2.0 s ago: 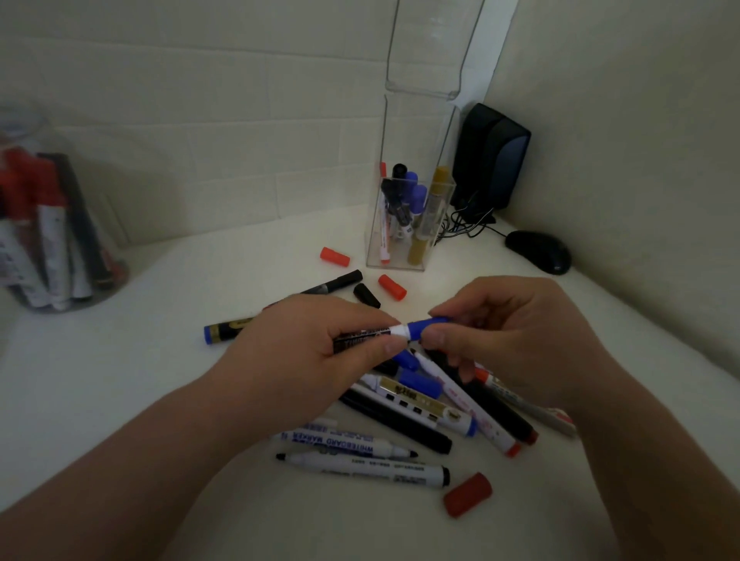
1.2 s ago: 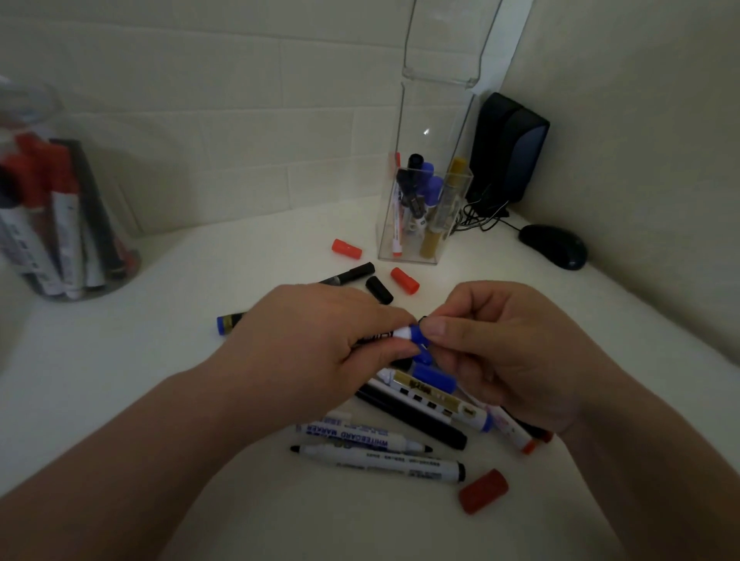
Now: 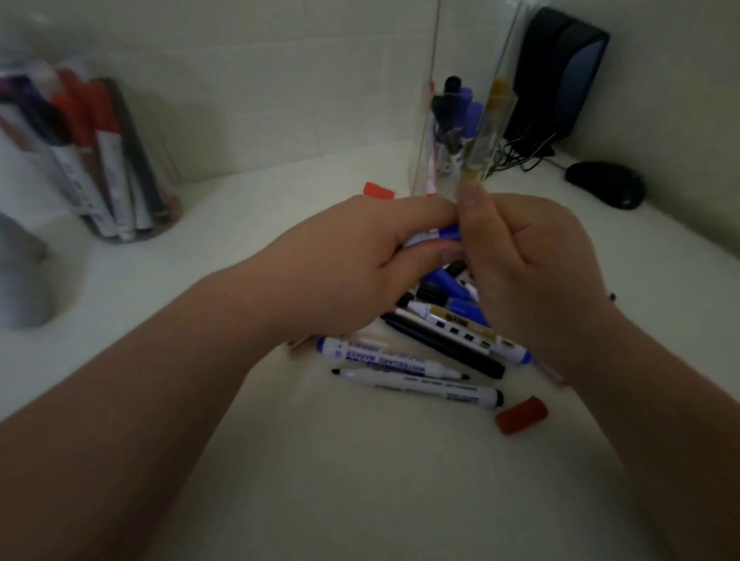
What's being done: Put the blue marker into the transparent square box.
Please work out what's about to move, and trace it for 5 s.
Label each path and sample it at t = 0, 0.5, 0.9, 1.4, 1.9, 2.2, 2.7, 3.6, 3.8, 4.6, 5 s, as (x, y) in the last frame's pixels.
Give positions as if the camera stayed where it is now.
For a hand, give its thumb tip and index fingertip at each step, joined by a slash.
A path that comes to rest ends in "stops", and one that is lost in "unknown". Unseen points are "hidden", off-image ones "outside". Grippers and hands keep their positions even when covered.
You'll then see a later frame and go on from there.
white marker with black label: (414, 239) (371, 315) (362, 295) (375, 223) (387, 222) (399, 232) (349, 207) (261, 186) (264, 203) (282, 294) (290, 336)
small blue cap: (451, 232) (460, 248) (540, 190) (553, 203) (636, 175) (572, 232) (561, 212) (504, 227) (503, 230) (498, 234) (497, 232)
white marker with blue label: (391, 360) (391, 360) (403, 334) (422, 230) (434, 220) (441, 224) (388, 161) (337, 146) (305, 189) (331, 330) (340, 340)
left hand: (457, 233)/(475, 228) (380, 352)/(360, 327) (380, 330)/(370, 322) (412, 250)/(409, 258) (419, 240)/(409, 253) (429, 244)/(405, 269) (385, 186)/(402, 200) (341, 169)/(344, 182) (305, 215)/(288, 221) (321, 323)/(317, 300) (325, 329)/(315, 290)
right hand: (466, 179)/(465, 256) (465, 232)/(466, 248) (538, 191)/(541, 195) (536, 220)/(528, 205) (619, 185)/(610, 172) (550, 264)/(536, 234) (542, 224)/(533, 204) (481, 225)/(494, 218) (480, 227)/(492, 219) (493, 229)/(500, 226) (483, 246)/(482, 240)

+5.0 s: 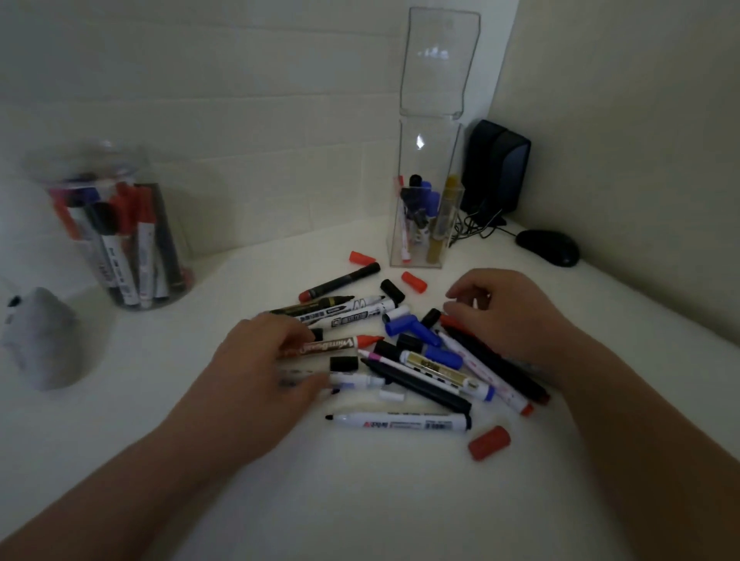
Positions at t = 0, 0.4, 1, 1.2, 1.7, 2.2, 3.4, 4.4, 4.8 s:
white marker with black label: (295, 378) (286, 393) stops
white marker with blue label: (335, 381) (333, 366) stops
black and gold marker with blue end: (310, 307) (315, 305) (316, 273) (337, 279) (376, 311) (388, 321) (353, 301) (359, 315) (360, 325)
blue cap with clip: (442, 356) (442, 356) (437, 348) (454, 297) (453, 274) (434, 304) (461, 310) (475, 293) (460, 302)
rounded blue cap: (424, 333) (424, 333) (424, 333) (424, 333) (424, 333) (424, 333) (424, 333) (443, 299) (424, 306)
left hand: (321, 375)/(313, 342) (297, 302)/(300, 296) (293, 286)/(302, 285) (329, 285)/(353, 283) (367, 320)/(389, 310) (378, 322)/(397, 324) (366, 307)/(359, 296) (375, 325)/(384, 296) (385, 325)/(397, 299)
right hand: (447, 301)/(447, 296) (434, 324)/(430, 320) (424, 350)/(417, 332) (447, 306)/(431, 292) (450, 276)/(432, 270) (432, 306)/(416, 299) (421, 318)/(431, 313) (438, 305)/(425, 294) (420, 316)/(404, 299)

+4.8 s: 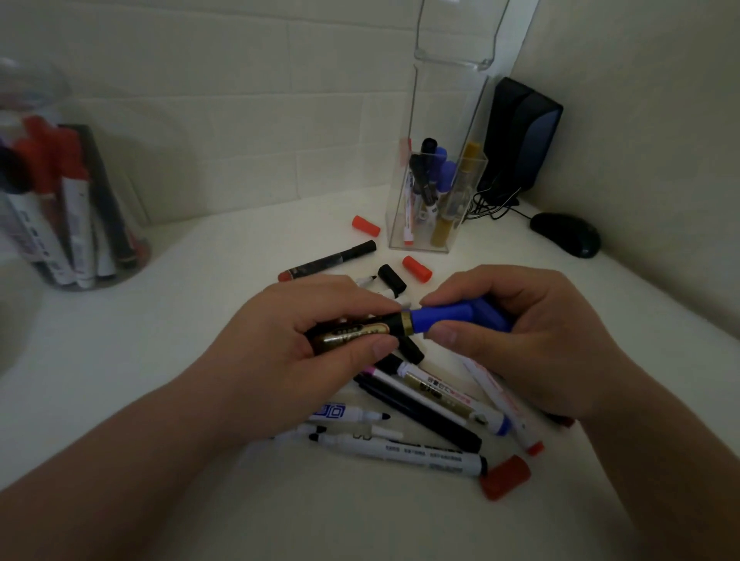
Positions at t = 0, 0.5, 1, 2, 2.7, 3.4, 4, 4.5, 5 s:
black and gold marker with blue end: (356, 332) (358, 338) (388, 327) (303, 272) (337, 296) (347, 315) (344, 333) (337, 267) (409, 351)
blue cap with clip: (491, 315) (464, 325) (470, 318) (502, 293) (499, 295) (495, 297) (457, 323) (482, 312) (476, 288)
rounded blue cap: (442, 316) (416, 322) (428, 319) (497, 278) hidden hidden hidden hidden (491, 282)
wide blue cap: (397, 321) (397, 321) (397, 321) (397, 321) (394, 323) (438, 303) (402, 321) (443, 258) (486, 234)
left hand: (390, 338)/(406, 303) (394, 340)/(403, 302) (403, 332)/(406, 319) (340, 286)/(329, 272) (341, 291)/(343, 312) (370, 318)/(388, 292) (378, 339)/(383, 313) (364, 269)/(350, 305) (438, 356)/(420, 374)
right hand: (441, 335)/(419, 308) (402, 328)/(398, 330) (417, 314)/(410, 332) (492, 255)/(470, 253) (403, 314)/(387, 307) (443, 312)/(437, 294) (396, 329)/(385, 317) (452, 254)/(431, 271) (487, 235)/(467, 229)

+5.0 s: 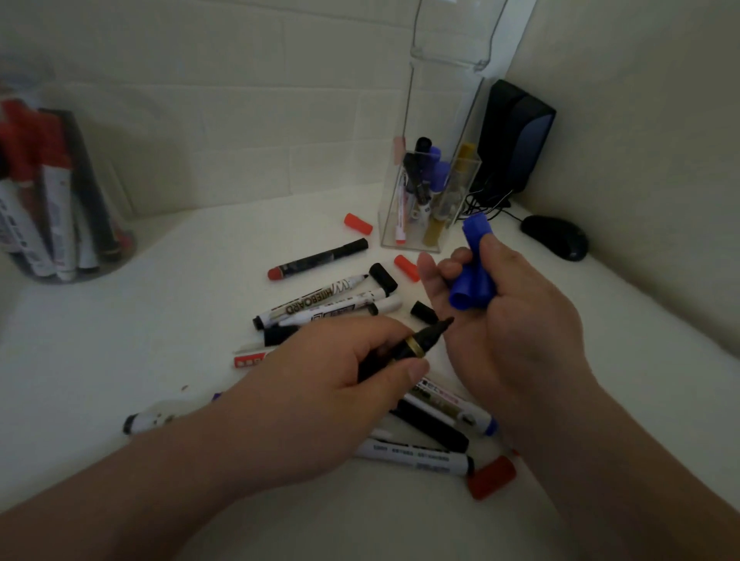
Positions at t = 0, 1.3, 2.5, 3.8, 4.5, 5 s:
black and gold marker with blue end: (399, 350) (337, 337) (346, 201) (413, 185) stops
blue cap with clip: (467, 289) (445, 326) (466, 297) (448, 303) (470, 322) (556, 290)
rounded blue cap: (482, 283) (463, 336) hidden hidden (456, 301) (544, 274)
wide blue cap: (478, 235) (400, 329) (385, 154) (417, 146) stops
left hand: (427, 356)/(410, 375) (380, 344)/(387, 326) (407, 165)/(398, 197) (286, 240)/(279, 248) (302, 318)/(282, 325) (272, 443)/(268, 393)
right hand: (479, 236)/(459, 230) (403, 331)/(402, 339) (417, 270)/(430, 317) (431, 303)/(420, 299) (453, 262)/(440, 278) (534, 252)/(532, 251)

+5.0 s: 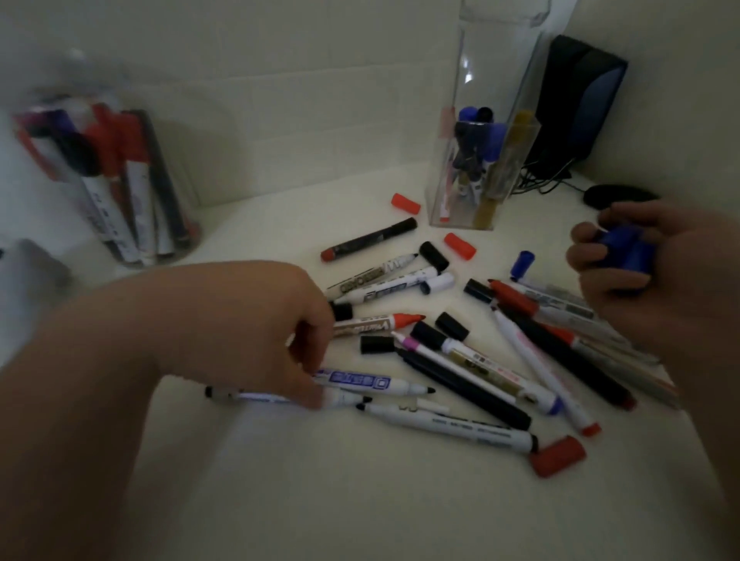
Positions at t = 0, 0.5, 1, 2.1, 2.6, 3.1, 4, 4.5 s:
white marker with blue label: (364, 382) (365, 378) (364, 359) (411, 306) (414, 305) (409, 301) (411, 302) (411, 282)
blue cap with clip: (634, 260) (572, 287) (575, 274) (529, 302) (523, 294) (537, 292) (543, 289) (547, 287)
rounded blue cap: (619, 243) (548, 269) (555, 248) (471, 298) (472, 296) (462, 292) (446, 294) (455, 269)
left hand: (338, 407)/(330, 363) (350, 418)/(339, 376) (376, 393)/(338, 346) (436, 311)/(445, 304) (443, 300)/(441, 306) (445, 290)/(438, 305) (458, 301)/(453, 299) (455, 278)/(459, 266)
right hand: (607, 219)/(604, 218) (535, 238)/(516, 243) (551, 223)/(548, 253) (461, 314)/(450, 288) (467, 284)/(444, 294) (470, 289)/(458, 274) (459, 276)/(452, 311) (524, 267)/(494, 256)

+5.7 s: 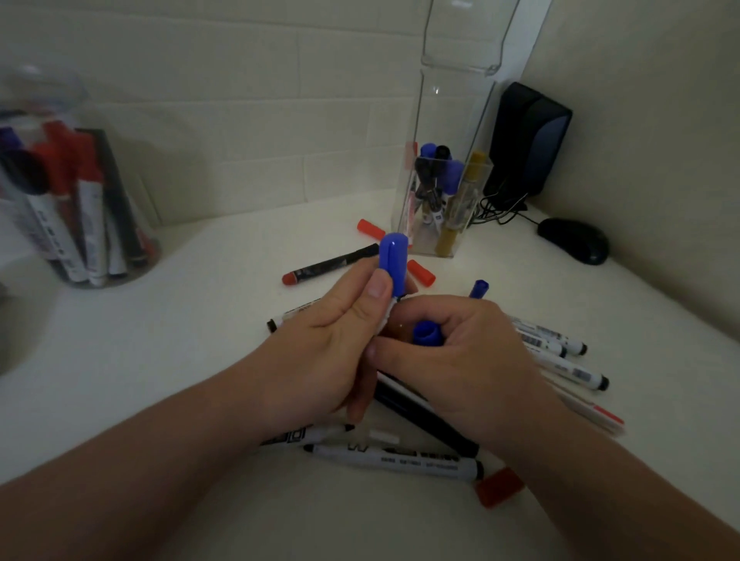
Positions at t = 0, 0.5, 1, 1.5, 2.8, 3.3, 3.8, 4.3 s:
white marker with blue label: (379, 324) (349, 367) (383, 301) (368, 323) (371, 347) (379, 340) (371, 344) (375, 334)
blue cap with clip: (427, 334) (411, 334) (460, 287) (454, 307) (422, 341) (429, 329) (426, 336) (428, 323)
rounded blue cap: (393, 263) (418, 273) hidden hidden (511, 291) (511, 291) (511, 291) hidden
left hand: (390, 268)/(424, 290) (360, 255)/(393, 265) (386, 306)/(405, 286) (407, 324)/(416, 297) (405, 354)/(404, 349) (407, 338)/(417, 336) (409, 357)/(398, 347) (417, 340)/(417, 333)
right hand: (362, 342)/(358, 324) (351, 339)/(359, 335) (445, 321)/(440, 278) (441, 315)/(435, 305) (401, 338)/(406, 359) (410, 321)/(413, 345) (409, 352)/(398, 333) (432, 336)/(416, 315)

